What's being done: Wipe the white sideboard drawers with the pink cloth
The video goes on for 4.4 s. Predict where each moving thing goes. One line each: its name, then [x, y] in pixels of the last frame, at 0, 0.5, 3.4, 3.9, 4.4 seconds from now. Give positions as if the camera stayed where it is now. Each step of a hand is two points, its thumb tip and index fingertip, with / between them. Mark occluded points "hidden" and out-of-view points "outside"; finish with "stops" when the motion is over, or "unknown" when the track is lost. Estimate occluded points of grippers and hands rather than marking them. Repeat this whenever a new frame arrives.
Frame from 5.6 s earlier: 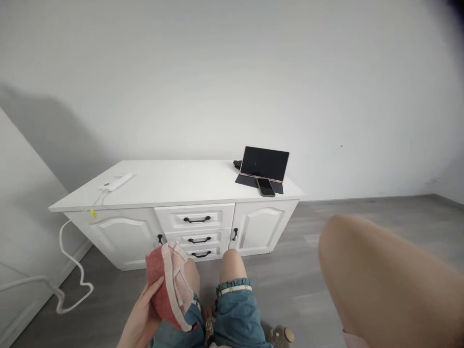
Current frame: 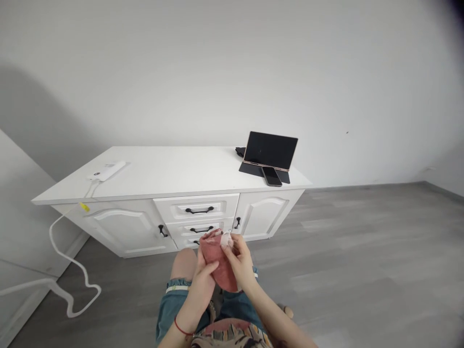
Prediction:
pink cloth: [220, 259] [224, 266] hidden [258, 263] hidden
white drawer with black handle: [199, 208] [199, 208] [199, 210] [198, 226] [196, 244]
left hand: [218, 258]/[208, 236] [208, 253]/[213, 252] [199, 214]/[195, 215] [199, 233]/[194, 233] [197, 251]/[193, 252]
right hand: [224, 245]/[224, 240] [232, 239]/[231, 235] unknown

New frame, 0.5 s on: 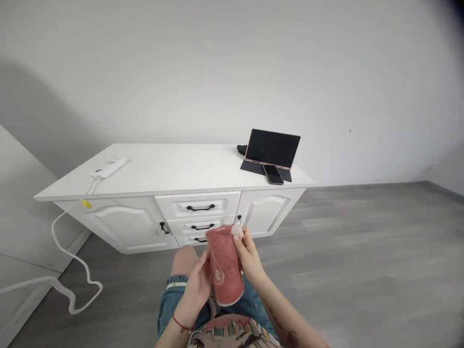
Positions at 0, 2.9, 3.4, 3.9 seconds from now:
pink cloth: [225, 263] hidden [259, 260] hidden
white drawer with black handle: [200, 205] [200, 208] [199, 224] [197, 241]
left hand: [210, 250]/[214, 250] [201, 212]/[196, 212] [200, 230]/[196, 230] [199, 248]/[194, 249]

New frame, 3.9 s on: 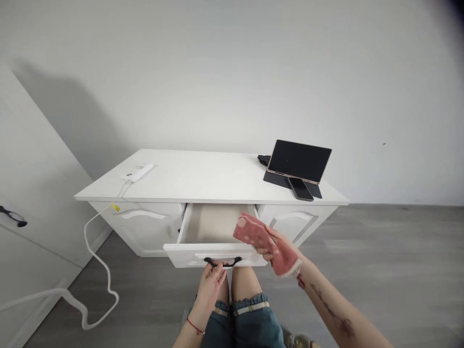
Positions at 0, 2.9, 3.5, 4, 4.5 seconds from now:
pink cloth: hidden [231, 213] [231, 213] [238, 244] [231, 244]
white drawer with black handle: [221, 255] [222, 264] stops
left hand: [223, 263]/[218, 264] [220, 275]/[218, 279] stops

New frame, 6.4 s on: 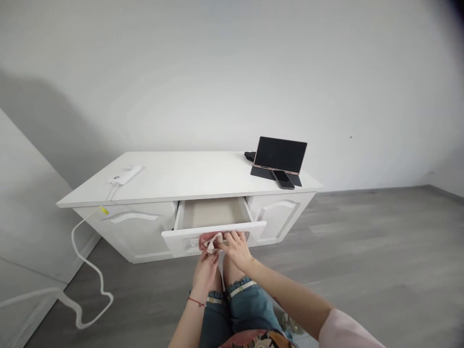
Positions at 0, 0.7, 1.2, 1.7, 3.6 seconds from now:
pink cloth: [213, 242] [255, 240] [227, 249] [182, 249] [273, 266]
white drawer with black handle: [215, 239] [216, 240] [216, 237] [216, 239] [215, 208]
left hand: [216, 253]/[210, 247] [216, 254]/[211, 249] [207, 258]/[208, 250] [171, 281]/[169, 280] [210, 211]/[210, 213]
right hand: [221, 248]/[215, 240] [257, 247]/[255, 241] [215, 250]/[205, 244] [189, 245]/[175, 245] [274, 265]/[277, 268]

